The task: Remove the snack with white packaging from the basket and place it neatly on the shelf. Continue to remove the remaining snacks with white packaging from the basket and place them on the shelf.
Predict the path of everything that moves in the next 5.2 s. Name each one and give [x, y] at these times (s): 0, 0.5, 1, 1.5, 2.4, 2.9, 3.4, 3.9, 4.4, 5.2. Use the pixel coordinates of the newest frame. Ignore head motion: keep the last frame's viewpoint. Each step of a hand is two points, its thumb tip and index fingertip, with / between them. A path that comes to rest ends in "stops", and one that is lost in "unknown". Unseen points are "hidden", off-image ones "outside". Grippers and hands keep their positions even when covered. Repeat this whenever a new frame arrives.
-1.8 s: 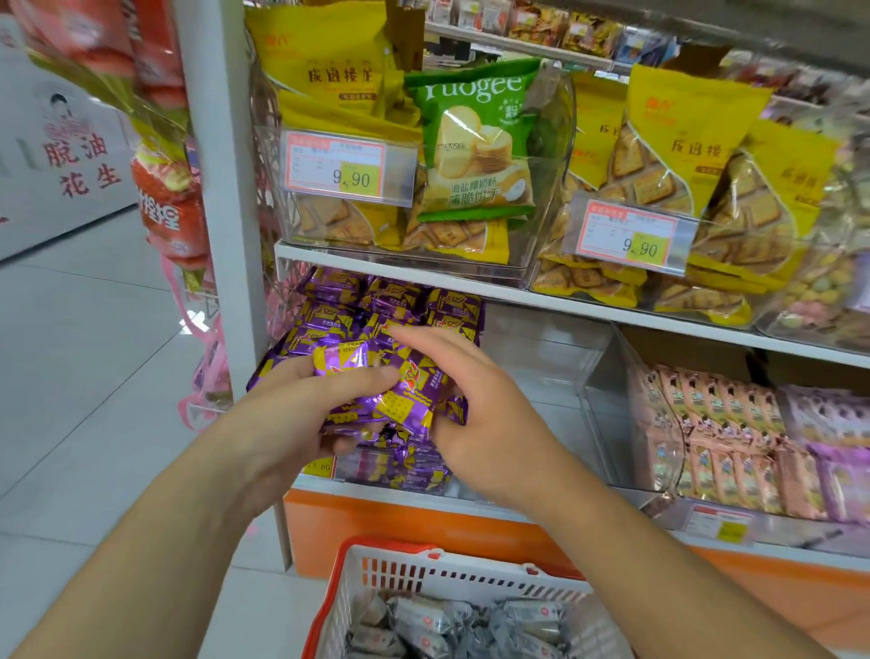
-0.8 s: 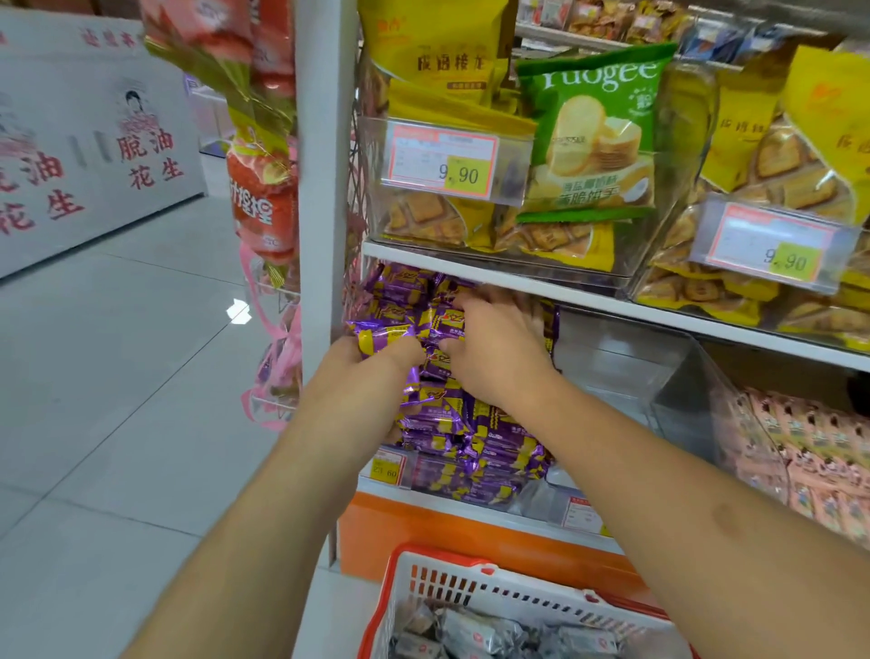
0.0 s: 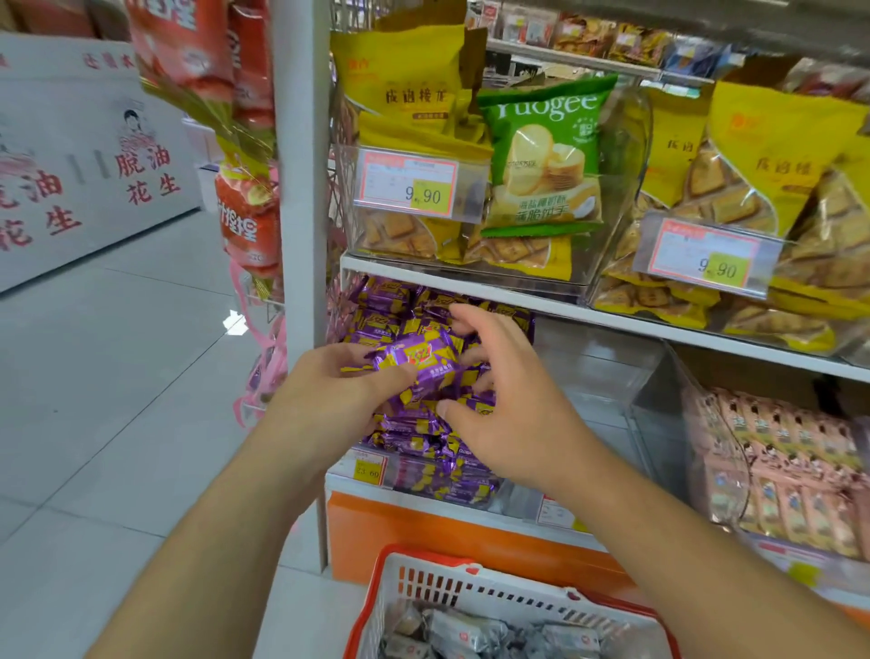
purple and yellow snack pack: [417, 360] [381, 325] [364, 316] stops
handful of white snack packets: hidden hidden hidden hidden hidden [509, 658] [509, 658] outside outside [632, 421]
left hand: [418, 366]/[396, 359] [373, 368]/[371, 363] [356, 399]/[363, 387] [388, 436]/[385, 387] [397, 466]/[408, 419] outside outside/[470, 606] outside/[466, 614] outside/[461, 638] [614, 436]/[572, 419]
right hand: [440, 402]/[445, 316] [374, 341]/[389, 296] [360, 331]/[364, 288] [492, 386]/[528, 351] [594, 482]/[590, 456] outside outside/[573, 628] outside/[567, 639] outside [627, 441]/[644, 440]

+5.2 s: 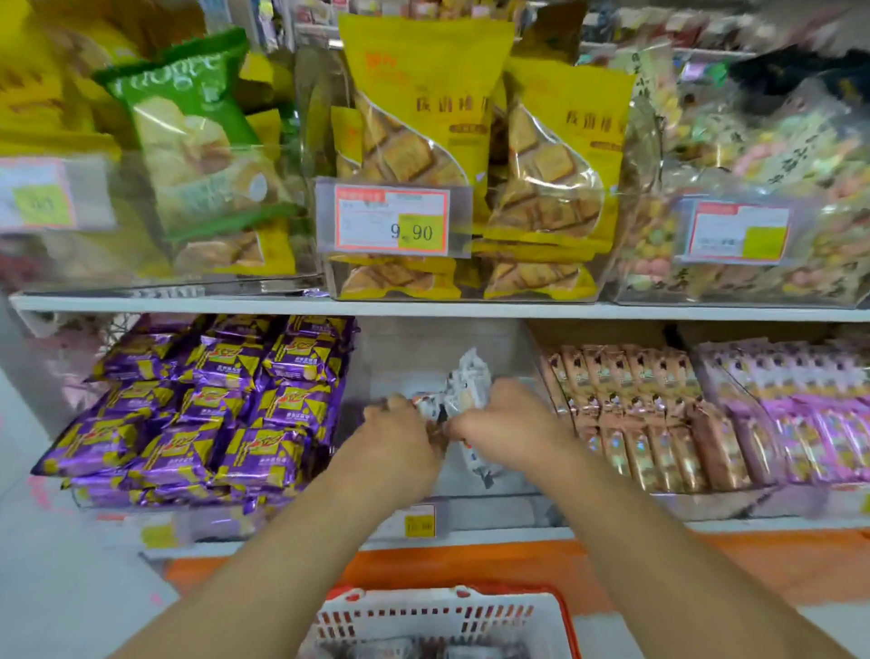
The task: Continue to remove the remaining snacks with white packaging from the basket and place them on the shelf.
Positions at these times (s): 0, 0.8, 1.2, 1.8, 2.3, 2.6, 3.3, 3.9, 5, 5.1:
handful of white snack packets: [459, 405] [428, 437] [441, 452] [448, 473] [448, 479] [452, 481] hidden hidden hidden hidden
white snack packet: hidden hidden hidden hidden hidden hidden [426, 372] [413, 401] [393, 396] hidden
left hand: [437, 427]/[402, 416] [422, 461]/[405, 438] [433, 467]/[438, 465] [423, 465]/[432, 463] [415, 436]/[427, 430] [410, 466]/[408, 454] [411, 380]/[413, 386] [409, 460]/[403, 438] [427, 444]/[422, 448] [420, 441]/[411, 438]
right hand: [445, 431]/[466, 424] [430, 437]/[406, 412] [446, 448]/[436, 409] [435, 456]/[419, 429] [420, 448]/[408, 414] [427, 453]/[410, 422] [424, 395]/[422, 378] [414, 404]/[425, 409] [450, 427]/[436, 426] [452, 410]/[442, 404]

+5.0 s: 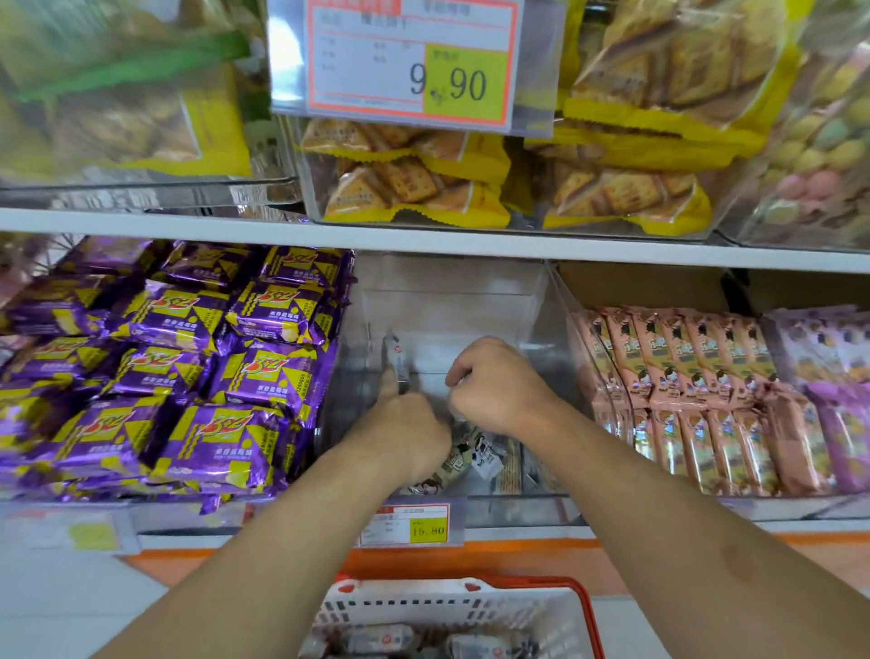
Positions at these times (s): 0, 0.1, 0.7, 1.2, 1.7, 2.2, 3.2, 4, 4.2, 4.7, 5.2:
white snack packet: [396, 361] hidden hidden hidden hidden hidden [411, 368] [373, 354] stops
white snack packet: hidden [466, 381] [468, 366] [463, 346] [447, 349] [453, 342] [433, 376] [398, 357] stops
white snack packet: hidden hidden hidden hidden hidden hidden hidden hidden hidden [453, 411] [461, 375]
left hand: [437, 422]/[430, 424] [429, 418]/[417, 412] [440, 436]/[443, 430] [428, 363]/[444, 364] [414, 352]/[424, 344] [451, 349]/[434, 356] [426, 430]/[424, 416] [437, 423]/[395, 382] [425, 434]/[412, 394] [418, 433]/[418, 427] [437, 407]/[427, 398]
right hand: [466, 401]/[448, 399] [468, 381]/[456, 373] [480, 380]/[469, 312] [471, 379]/[457, 344] [482, 365]/[483, 311] [456, 379]/[485, 379] [445, 410]/[447, 388] [400, 388]/[399, 336] [399, 379]/[405, 331] [476, 406]/[438, 372] [459, 380]/[456, 355]

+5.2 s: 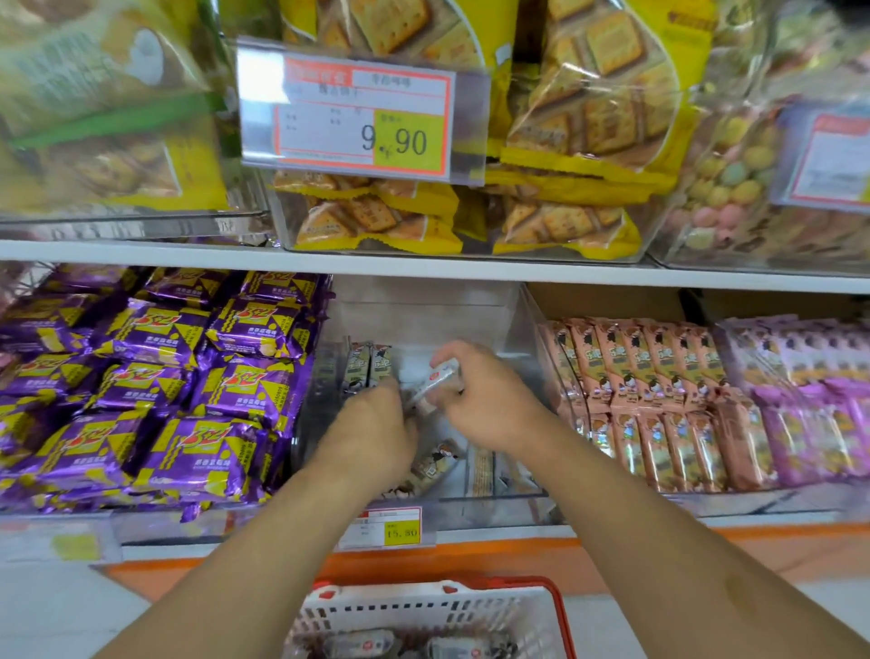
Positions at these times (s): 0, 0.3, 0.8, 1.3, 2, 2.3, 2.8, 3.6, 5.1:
white snack packet: [434, 385] [434, 367] [440, 362] [430, 357] [392, 364] stops
white snack packet: [430, 469] [430, 469] [430, 469] [430, 469] [426, 459] [412, 428] [431, 377] [418, 362] [418, 362]
white snack packet: [481, 470] [481, 470] [481, 470] [481, 470] [481, 470] [481, 470] [481, 470] [481, 470] [443, 382]
left hand: [411, 415]/[403, 407] [421, 395]/[431, 408] [451, 393]/[409, 386] [434, 402]/[432, 402] [435, 455]/[411, 446] [420, 437]/[397, 450] [417, 412]/[434, 400] [400, 430]/[410, 414] [413, 442]/[435, 393]
right hand: [432, 389]/[429, 365] [450, 346]/[444, 338] [423, 359]/[429, 352] [414, 384]/[422, 366] [427, 365]/[430, 377] [467, 398]/[462, 395] [434, 408]/[453, 390] [468, 424]/[471, 411] [433, 413]/[452, 391]

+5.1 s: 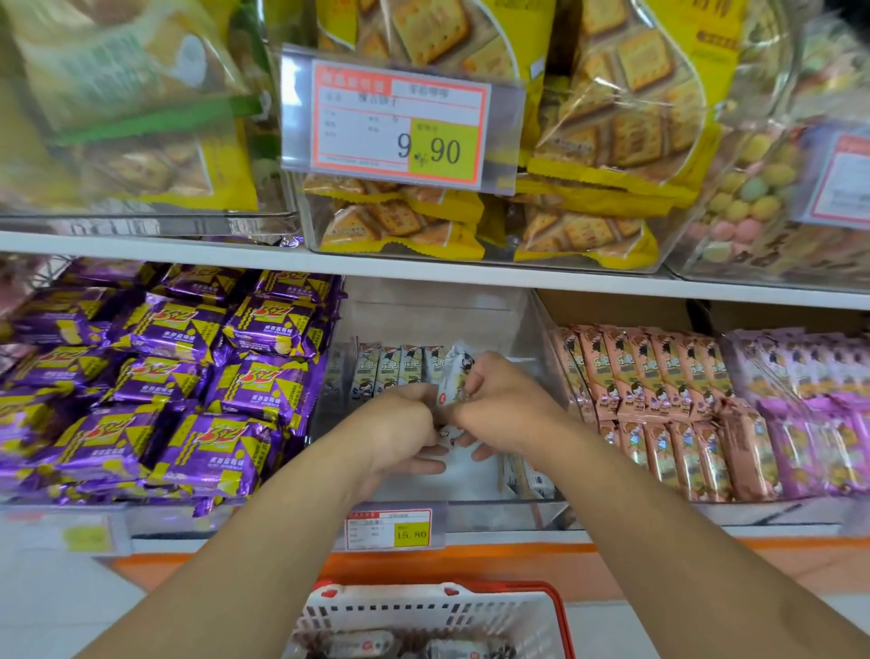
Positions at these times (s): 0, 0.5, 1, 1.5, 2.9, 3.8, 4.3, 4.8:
white snack packet: [453, 385] [468, 364] [438, 377] [465, 352] [453, 375] stops
white snack packet: [536, 480] [536, 480] [536, 480] [536, 480] [463, 408] [425, 360] [441, 369] [476, 355]
left hand: [422, 443]/[443, 396] [419, 441]/[436, 389] [436, 402]/[416, 407] [440, 425]/[445, 374] [495, 448]/[478, 420] [393, 314]/[451, 340] [434, 382]/[440, 367] [434, 390]/[423, 384]
right hand: [442, 415]/[462, 394] [477, 390]/[494, 360] [463, 380]/[452, 345] [465, 372]/[489, 353] [477, 395]/[470, 396] [433, 402]/[429, 368] [434, 359]/[454, 354] [476, 380]/[486, 344]

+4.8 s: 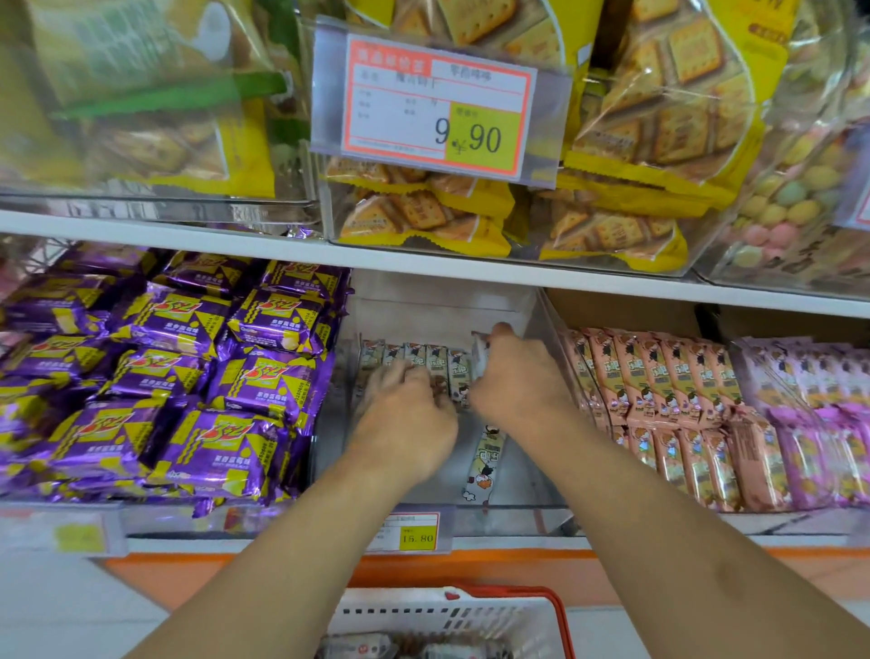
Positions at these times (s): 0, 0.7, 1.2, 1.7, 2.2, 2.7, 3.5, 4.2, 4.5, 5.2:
white shopping basket with red rim: [435, 629] [435, 629] [435, 629] [435, 629] [435, 629] [435, 629] outside outside stops
white snack packet: [484, 465] [483, 464] [478, 420] [490, 343] [497, 356] [503, 367] stops
left hand: [442, 391]/[429, 384] [496, 494]/[456, 483] [470, 461]/[465, 432] [419, 419]/[404, 378] [418, 448]/[399, 399] [420, 447]/[411, 392] outside outside outside outside
right hand: [484, 382]/[495, 345] [504, 433]/[485, 411] [506, 438]/[485, 401] [491, 379]/[496, 359] [505, 376]/[500, 362] [469, 439]/[481, 386] outside outside outside outside

